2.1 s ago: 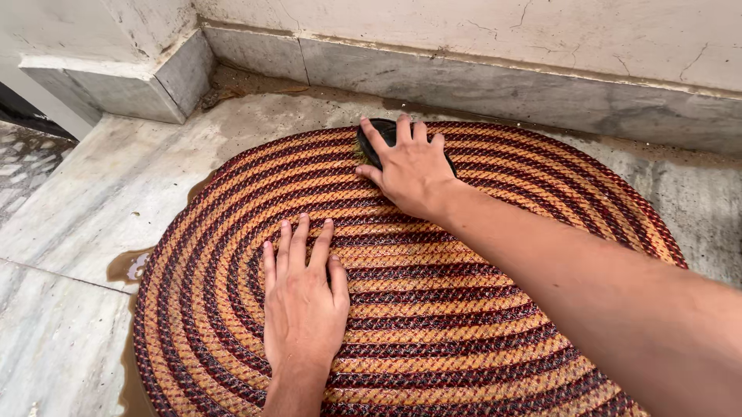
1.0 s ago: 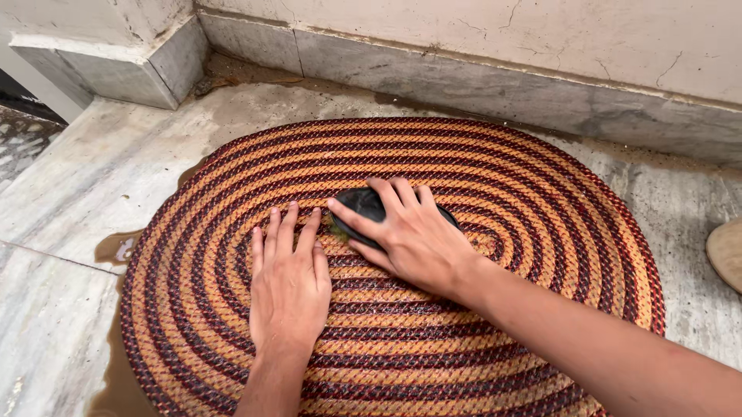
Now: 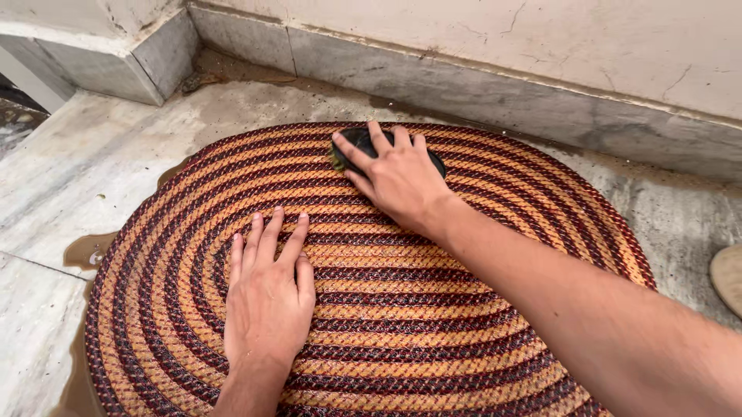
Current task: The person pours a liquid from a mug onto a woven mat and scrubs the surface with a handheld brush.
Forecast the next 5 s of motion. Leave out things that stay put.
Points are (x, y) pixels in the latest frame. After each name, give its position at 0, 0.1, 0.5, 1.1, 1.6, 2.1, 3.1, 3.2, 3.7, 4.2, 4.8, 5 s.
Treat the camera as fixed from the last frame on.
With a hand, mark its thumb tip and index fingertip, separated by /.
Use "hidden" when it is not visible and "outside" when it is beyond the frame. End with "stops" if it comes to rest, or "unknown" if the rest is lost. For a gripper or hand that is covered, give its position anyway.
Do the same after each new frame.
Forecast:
black scrub brush with green bristles: (386, 156) (389, 169) (418, 257) (389, 171) (431, 141) (501, 152) (409, 157) (426, 164) (416, 228) (439, 210) (467, 254) (411, 280)
left hand: (302, 252)/(301, 212) (302, 252)/(301, 213) (302, 251)/(301, 211) (304, 255)/(300, 213) (302, 258)/(301, 211) (300, 256)/(296, 208) (300, 253)/(295, 211) (299, 253)/(295, 211) (412, 236)/(367, 195) (486, 222)/(406, 176) (507, 270)/(462, 210) (445, 301)/(408, 235)
right hand: (346, 174)/(336, 132) (350, 193)/(335, 150) (373, 295)/(348, 245) (350, 193)/(334, 148) (390, 144)/(392, 105) (459, 146)/(473, 108) (374, 169)/(373, 122) (392, 178)/(392, 129) (511, 232)/(517, 185) (525, 263)/(526, 220) (536, 255)/(534, 216) (537, 253)/(533, 215)

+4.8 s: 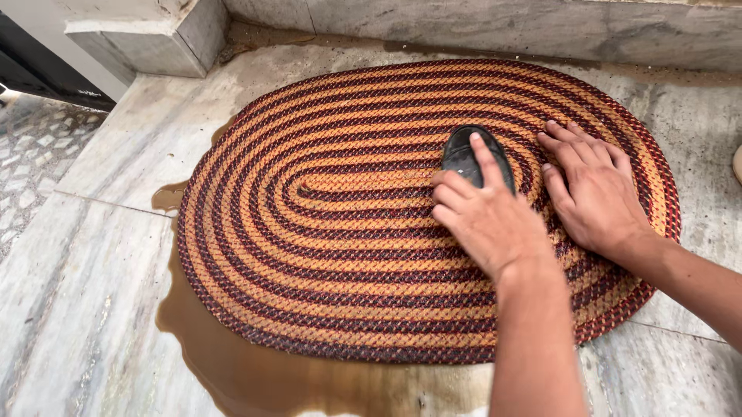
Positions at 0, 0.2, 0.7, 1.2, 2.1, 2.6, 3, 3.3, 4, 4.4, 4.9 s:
black scrub brush with green bristles: (479, 174) (427, 200) (214, 231) (493, 234) (256, 244) (430, 241) (497, 235) (364, 240) (276, 217) (402, 228) (415, 228)
left hand: (518, 185)/(470, 132) (460, 217)/(421, 159) (255, 233)/(210, 196) (525, 235)/(476, 186) (296, 247)/(255, 204) (468, 256)/(421, 197) (538, 245)/(484, 189) (399, 257)/(363, 197) (307, 218)/(274, 177) (435, 241)/(396, 186) (449, 240)/(415, 186)
right hand: (547, 170)/(545, 135) (548, 168)/(545, 134) (544, 165)/(542, 132) (549, 167)/(547, 134) (547, 167)/(547, 134) (544, 167)/(546, 134) (546, 169)/(547, 136) (546, 170)/(547, 137) (543, 180)/(518, 145) (513, 176)/(516, 137) (512, 179)/(512, 143)

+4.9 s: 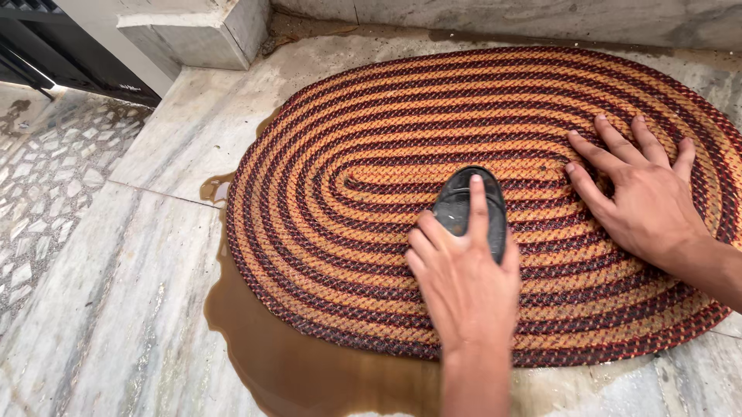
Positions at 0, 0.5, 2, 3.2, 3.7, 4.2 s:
black scrub brush with green bristles: (470, 220) (284, 180) (479, 204) (413, 91) (423, 76) (461, 118)
left hand: (506, 234)/(471, 177) (312, 190)/(298, 143) (515, 219)/(488, 152) (449, 98)/(423, 52) (453, 92)/(433, 42) (491, 145)/(482, 85)

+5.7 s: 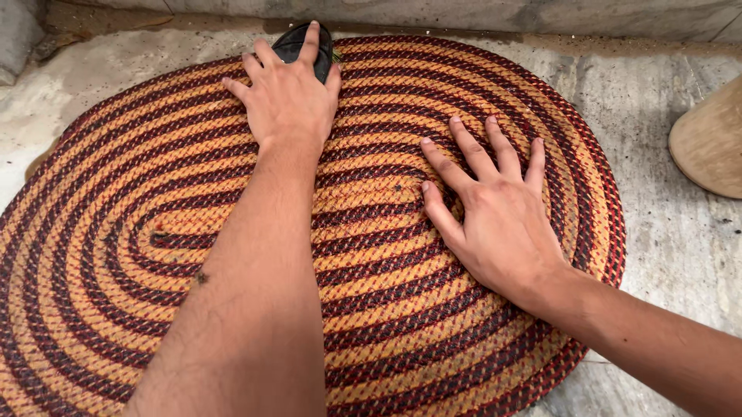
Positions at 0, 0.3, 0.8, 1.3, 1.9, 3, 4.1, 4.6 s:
black scrub brush with green bristles: (299, 64) (306, 68) (337, 163) (344, 233) (311, 124) (293, 109) (278, 150) (243, 79)
left hand: (336, 69)/(309, 22) (348, 86)/(319, 28) (376, 192)/(357, 112) (405, 240)/(366, 173) (351, 118)/(322, 73) (335, 119)/(323, 58) (319, 146)/(291, 97) (278, 70)/(248, 33)

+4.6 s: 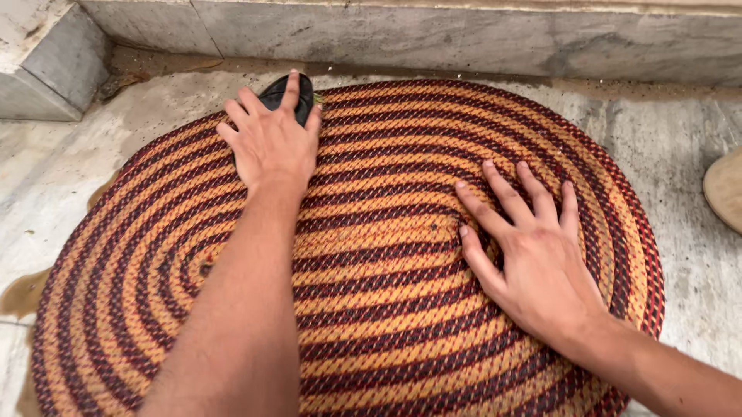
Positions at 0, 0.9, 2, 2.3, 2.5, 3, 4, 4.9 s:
black scrub brush with green bristles: (282, 114) (290, 162) (322, 273) (299, 229) (286, 198) (252, 125) (260, 198) (261, 235)
left hand: (315, 106)/(289, 72) (332, 159)/(312, 108) (370, 264)/(342, 207) (345, 213)/(313, 163) (327, 174)/(293, 128) (291, 111)/(258, 72) (308, 199)/(296, 143) (171, 191)/(176, 157)
right hand: (467, 235)/(462, 181) (466, 232)/(466, 182) (473, 236)/(470, 187) (472, 234)/(468, 182) (474, 235)/(469, 182) (468, 233)/(462, 177) (469, 234)/(465, 184) (361, 257)/(352, 169)

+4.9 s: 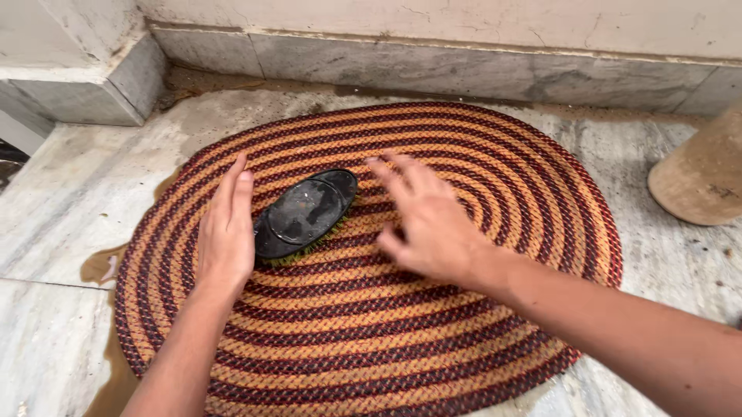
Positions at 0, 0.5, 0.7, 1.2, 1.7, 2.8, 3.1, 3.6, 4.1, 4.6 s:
black scrub brush with green bristles: (304, 215) (288, 213) (276, 211) (326, 187) (502, 140) (303, 227) (390, 179) (521, 141) (387, 203) (343, 226)
left hand: (245, 174)/(238, 153) (228, 238)/(235, 201) (228, 238)/(223, 201) (233, 233)/(222, 198) (238, 226)/(229, 200) stops
right hand: (387, 231)/(380, 161) (283, 256)/(253, 193) (267, 244)/(276, 180) (283, 188)/(286, 145) (461, 134)/(475, 98) (259, 223)/(268, 173) (347, 168)/(362, 127) (474, 130)/(495, 95) (343, 194)/(362, 150) (297, 230)/(303, 180)

